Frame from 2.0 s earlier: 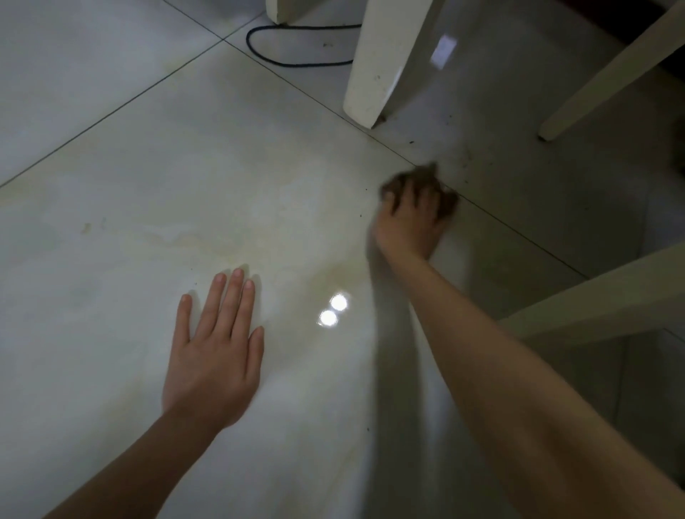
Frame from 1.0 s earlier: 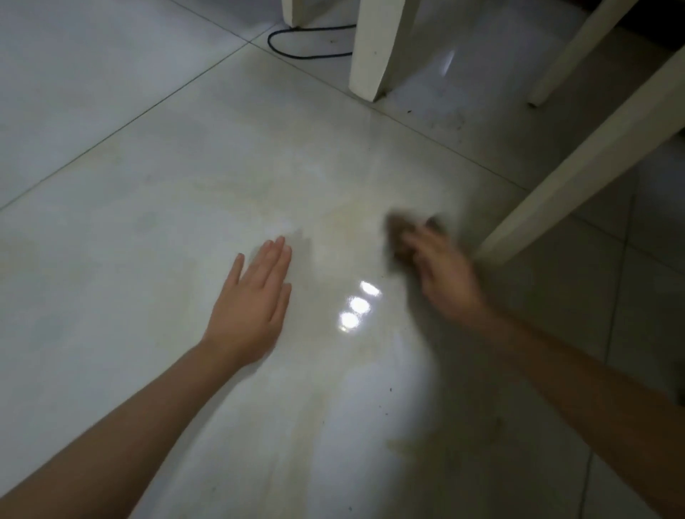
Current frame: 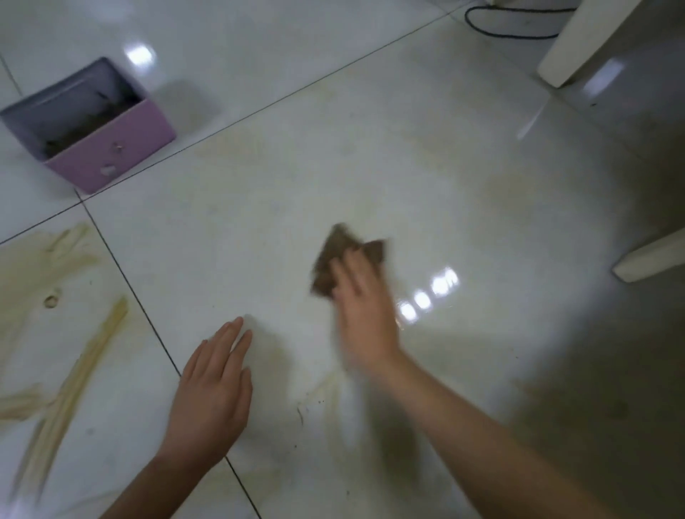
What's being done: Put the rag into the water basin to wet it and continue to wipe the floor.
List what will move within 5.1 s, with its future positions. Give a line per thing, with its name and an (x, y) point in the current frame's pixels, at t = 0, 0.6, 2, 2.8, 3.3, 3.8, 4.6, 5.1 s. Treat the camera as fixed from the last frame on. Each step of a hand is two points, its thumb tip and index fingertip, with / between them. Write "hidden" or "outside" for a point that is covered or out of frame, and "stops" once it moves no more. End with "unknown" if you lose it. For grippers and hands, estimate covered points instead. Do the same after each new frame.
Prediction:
brown rag: (345, 259) (283, 228) (287, 368) (369, 360) (421, 393) (258, 396) (183, 415) (80, 188)
left hand: (245, 368)/(245, 339) (191, 347)/(193, 317) (162, 356)/(159, 322) (180, 421)/(195, 367) (165, 407)/(206, 365) (139, 430)/(174, 390) (88, 406)/(127, 374) (68, 202)/(33, 164)
right hand: (342, 290)/(341, 266) (293, 264)/(287, 234) (313, 402)/(284, 380) (391, 385)/(372, 359) (421, 424)/(398, 365) (264, 433)/(227, 363) (186, 420)/(171, 393) (72, 190)/(65, 164)

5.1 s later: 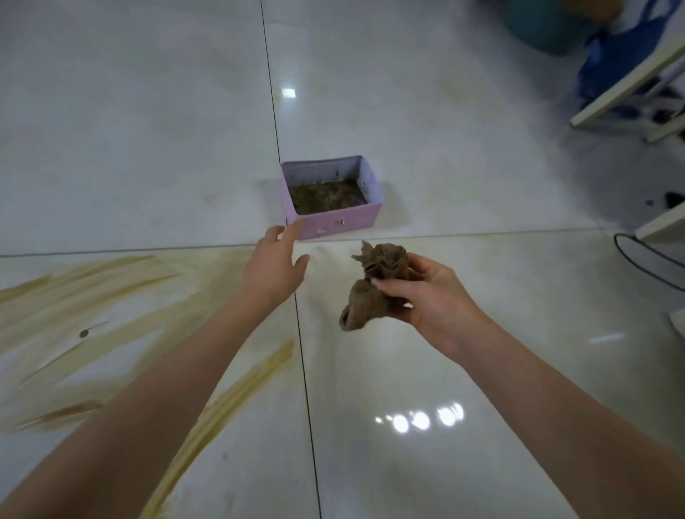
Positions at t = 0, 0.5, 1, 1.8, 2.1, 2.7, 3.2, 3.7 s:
brown rag: (375, 284) (400, 291) (487, 345) (499, 458) (437, 400) (427, 376) (449, 391) outside
pink rectangular tin box: (330, 197) (330, 197) (363, 273) (387, 384) (395, 392) stops
left hand: (306, 253)/(298, 215) (310, 223)/(302, 228) (333, 314)/(321, 317) (356, 440)/(355, 400) (425, 397)/(434, 399) (388, 339)/(374, 360) (416, 344)/(400, 365) outside
right hand: (372, 285)/(371, 261) (397, 291)/(397, 270) (480, 343)/(475, 317) (495, 452)/(502, 422) (434, 387)/(442, 348) (474, 356)/(469, 349) (525, 367)/(519, 364) outside

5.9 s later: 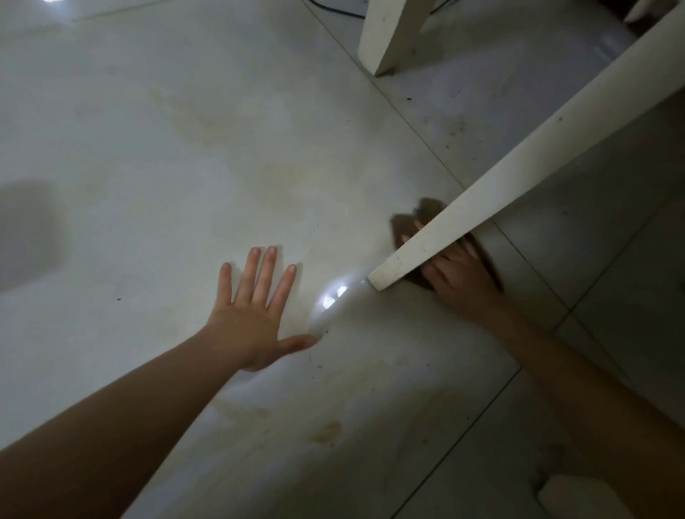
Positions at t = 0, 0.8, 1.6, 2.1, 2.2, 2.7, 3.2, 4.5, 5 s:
brown rag: (439, 244) (520, 309) (209, 326) (228, 223) (128, 297) (208, 209) (289, 254) (383, 329) (345, 265)
left hand: (318, 333)/(287, 258) (316, 333)/(286, 258) (88, 336)/(93, 276) (49, 346)/(47, 297) (29, 344)/(39, 293) (8, 342)/(10, 284) outside (23, 432)/(64, 381) (49, 393)/(87, 368)
right hand: (424, 253)/(408, 232) (491, 299)/(510, 277) (173, 353)/(189, 315) (202, 245)/(213, 210) (107, 336)/(102, 299) (185, 229)/(197, 198) (277, 277)/(278, 252) (361, 339)/(376, 303) (338, 278)/(336, 246)

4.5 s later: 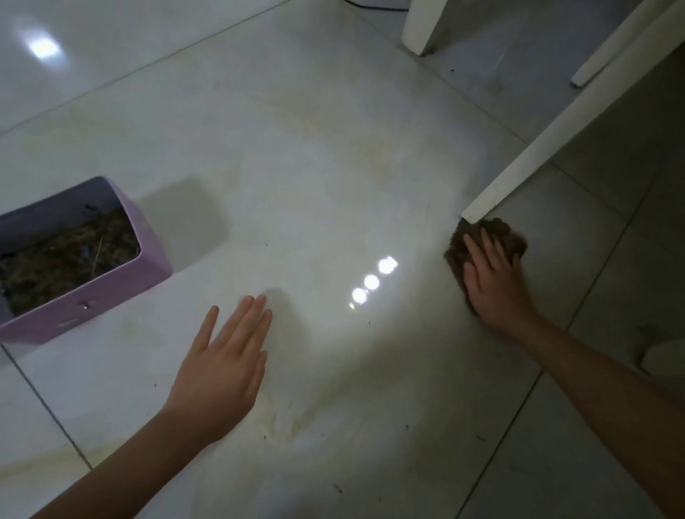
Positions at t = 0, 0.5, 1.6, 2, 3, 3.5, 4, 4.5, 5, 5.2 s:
brown rag: (485, 251) (444, 206) (253, 382) (513, 310) (383, 361) (310, 394) (344, 361) (264, 345) (311, 279) (204, 320)
left hand: (265, 342)/(257, 321) (271, 316)/(271, 309) (169, 354)/(172, 325) (255, 355)/(261, 309) (252, 363)/(283, 324) (253, 358)/(283, 320) (146, 413)/(141, 353) (83, 426)/(110, 360) (40, 442)/(40, 378) (1, 487)/(10, 414)
right hand: (470, 261)/(470, 236) (440, 216)/(431, 193) (285, 398)/(247, 402) (494, 337)/(489, 306) (406, 382)/(387, 358) (320, 429)/(302, 406) (330, 389)/(306, 345) (273, 327)/(240, 321) (310, 303)/(310, 263) (201, 339)/(185, 306)

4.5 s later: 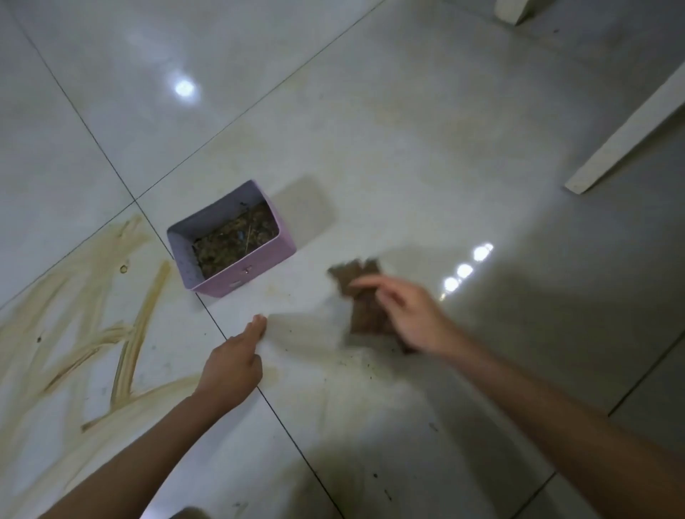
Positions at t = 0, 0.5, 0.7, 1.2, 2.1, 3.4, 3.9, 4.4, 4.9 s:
brown rag: (369, 302) (405, 253) (321, 286) (269, 310) (339, 418) (480, 364) (425, 445) (385, 496) (445, 442)
left hand: (248, 353)/(260, 312) (225, 361)/(222, 320) (206, 386)/(207, 342) (199, 381)/(212, 341) (202, 367)/(220, 338) (265, 360)/(277, 345) (266, 378)/(289, 360) (260, 388)/(286, 364) (244, 367)/(272, 350)
right hand: (376, 289)/(351, 282) (404, 274)/(404, 240) (319, 301)/(307, 275) (273, 314)/(250, 296) (339, 425)/(312, 424) (498, 389)/(494, 352) (437, 507)/(437, 456) outside/(395, 485) (450, 440)/(468, 424)

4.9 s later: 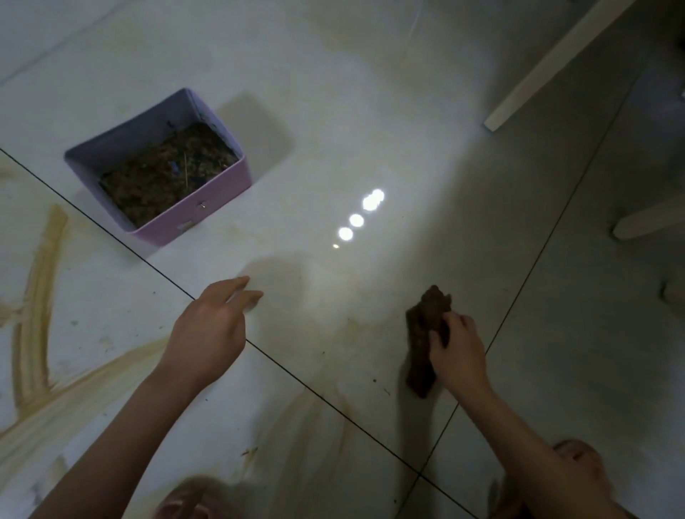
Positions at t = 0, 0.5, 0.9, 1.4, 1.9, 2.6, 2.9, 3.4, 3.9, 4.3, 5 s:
brown rag: (427, 337) (309, 329) (283, 385) (174, 194) (112, 124) outside outside outside outside outside (163, 14)
left hand: (228, 316)/(255, 293) (213, 305)/(240, 282) (176, 309)/(207, 285) (136, 178)/(154, 159) (110, 107)/(83, 109) (51, 92)/(15, 23) (62, 82)/outside (43, 93)/(9, 30) (74, 143)/(65, 100) (77, 163)/(64, 103) (127, 61)/(168, 56)
right hand: (433, 334)/(441, 319) (326, 371)/(301, 313) (280, 371)/(278, 355) (161, 188)/(159, 152) (96, 62)/(121, 48) outside unknown

